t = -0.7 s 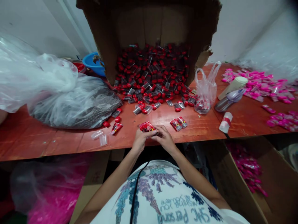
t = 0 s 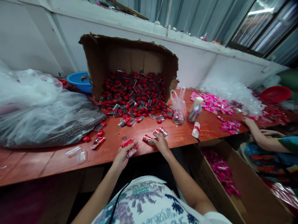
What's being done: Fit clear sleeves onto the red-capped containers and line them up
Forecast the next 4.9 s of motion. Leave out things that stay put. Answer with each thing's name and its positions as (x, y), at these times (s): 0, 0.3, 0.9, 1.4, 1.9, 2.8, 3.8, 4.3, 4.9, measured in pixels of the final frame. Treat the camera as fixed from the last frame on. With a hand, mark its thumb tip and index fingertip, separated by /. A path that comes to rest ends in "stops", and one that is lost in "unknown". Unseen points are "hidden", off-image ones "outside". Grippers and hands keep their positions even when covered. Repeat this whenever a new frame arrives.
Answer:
bunch of red printed clear sleeves: (129, 146) (128, 143) (130, 142) (126, 142) (125, 140) (125, 135) stops
red-capped container: (149, 141) (141, 139) (150, 140) stops
red-capped container: (159, 120) (159, 120) (159, 120) (151, 126) (135, 138) (137, 137) (138, 137) (142, 138) (139, 138)
left hand: (135, 144)/(133, 140) (136, 140)/(133, 138) (135, 139)/(133, 138) (126, 136)/(126, 136) (126, 134)/(125, 134) (134, 135)/(132, 136) (132, 134)/(130, 134) (135, 135)/(132, 134) (132, 136)/(129, 135)
right hand: (152, 138)/(152, 134) (137, 142)/(137, 138) (151, 130)/(145, 128) (151, 126)/(150, 124) (136, 136)/(135, 135) (137, 138)/(136, 136) (138, 138)/(136, 135) (139, 138)/(140, 136) (139, 138)/(137, 137)

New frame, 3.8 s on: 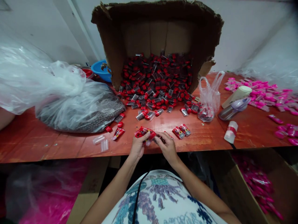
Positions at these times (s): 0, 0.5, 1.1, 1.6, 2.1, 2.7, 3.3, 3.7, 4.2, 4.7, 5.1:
left hand: (150, 133)/(148, 132) (153, 134)/(150, 132) (150, 135)/(146, 133) (150, 136)/(147, 133) (153, 138)/(151, 135) (150, 137)/(148, 134) (153, 137)/(151, 134) (154, 136)/(152, 133) (153, 136)/(150, 129) (158, 135)/(153, 136) (156, 140)/(154, 130)
right hand: (157, 138)/(154, 133) (158, 138)/(158, 135) (157, 139)/(155, 137) (156, 140)/(154, 138) (158, 139)/(157, 134) (155, 141)/(155, 135) (157, 140)/(157, 134) (158, 139)/(157, 133) (156, 142)/(156, 132) (155, 143)/(155, 139) (158, 140)/(161, 136)

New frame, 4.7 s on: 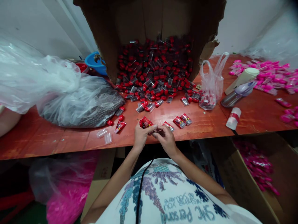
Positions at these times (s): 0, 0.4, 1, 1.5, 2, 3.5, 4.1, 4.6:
right hand: (155, 134)/(155, 130) (158, 131)/(161, 126) (158, 131)/(158, 126) (157, 132)/(157, 128) (158, 131)/(157, 125) stops

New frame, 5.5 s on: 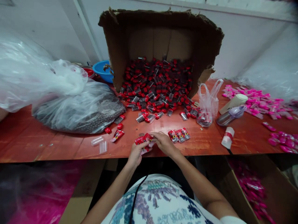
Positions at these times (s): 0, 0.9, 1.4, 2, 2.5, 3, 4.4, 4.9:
bunch of red printed clear sleeves: (144, 142) (140, 137) (141, 135) (144, 133) (147, 133) (151, 134) (128, 147) (123, 145)
red-capped container: (159, 115) (157, 129) (154, 137) (157, 137) (159, 138) (159, 137) (174, 129) (174, 129)
loose red cap: (120, 126) (120, 126) (120, 126) (120, 126) (120, 126) (120, 126) (118, 128) (129, 128)
left hand: (150, 142)/(148, 139) (141, 132)/(140, 131) (146, 132)/(144, 130) (153, 135)/(151, 133) (156, 136)/(154, 134) (160, 141)/(157, 134) (131, 144)/(131, 140) (128, 142)/(127, 140)
right hand: (155, 139)/(148, 135) (158, 131)/(156, 125) (155, 138)/(153, 133) (158, 140)/(157, 134) (159, 139)/(158, 136) (161, 141)/(159, 133) (119, 129)/(118, 125) (132, 127)/(129, 125)

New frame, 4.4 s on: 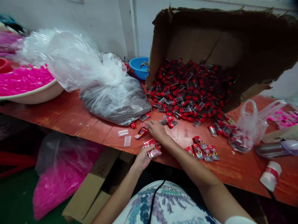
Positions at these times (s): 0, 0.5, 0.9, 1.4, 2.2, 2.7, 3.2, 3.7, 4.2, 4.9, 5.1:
bunch of red printed clear sleeves: (152, 148) (148, 144) (162, 140) (166, 145) (165, 142) (167, 140) (170, 139) (173, 141) (175, 141) (177, 141) (179, 144)
red-capped container: (172, 124) (173, 123) (178, 131) (178, 131) (181, 144) (181, 148) (184, 148) (187, 149) (188, 149) (185, 147) (186, 147)
red-capped container: (165, 121) (163, 122) (171, 131) stops
red-capped container: (170, 116) (168, 118) (181, 124) stops
loose red cap: (144, 125) (153, 127) (157, 132) stops
left hand: (156, 145)/(156, 141) (153, 142)/(151, 140) (168, 141)/(165, 137) (172, 143)/(169, 140) (166, 136)/(166, 136) (174, 137)/(170, 136) (178, 139)/(173, 137) (185, 146)/(181, 143) (186, 148)/(181, 142) (188, 149)/(184, 144) (189, 152)/(185, 147)
right hand: (146, 127)/(145, 122) (157, 127)/(154, 124) (170, 142)/(168, 135) (174, 143)/(169, 138) (180, 147)/(180, 137) (180, 152)/(180, 141) (183, 152)/(183, 142) (185, 154)/(185, 145) (189, 154)/(189, 146) (189, 154)/(188, 142) (190, 155)/(188, 142)

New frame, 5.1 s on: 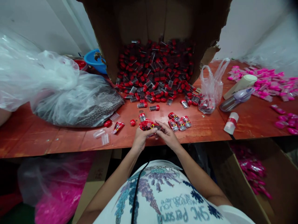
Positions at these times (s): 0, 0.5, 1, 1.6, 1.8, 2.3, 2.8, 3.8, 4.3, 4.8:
bunch of red printed clear sleeves: (146, 126) (146, 129) (137, 131) (131, 129) (134, 129) (136, 126) (136, 124) (141, 124) (139, 125) (146, 130)
red-capped container: (156, 126) (172, 123) stops
red-capped container: (142, 117) (142, 117) (142, 117) (145, 121) (147, 126) (148, 128) (151, 128) (153, 128) (152, 129) (162, 122)
left hand: (156, 129)/(153, 127) (152, 128)/(151, 125) (143, 129)/(142, 126) (134, 124)/(132, 124) (136, 123)/(134, 124) (143, 122)/(140, 123) (146, 125)/(142, 124) (152, 129)/(149, 126) (150, 129)/(146, 127) (152, 128)/(151, 125)
right hand: (158, 132)/(155, 122) (171, 125)/(171, 120) (147, 130)/(141, 124) (144, 125)/(144, 120) (146, 130)/(145, 125) (148, 132)/(146, 125) (149, 132)/(150, 125) (151, 131)/(153, 125) (153, 135)/(153, 122) (165, 127)/(164, 119)

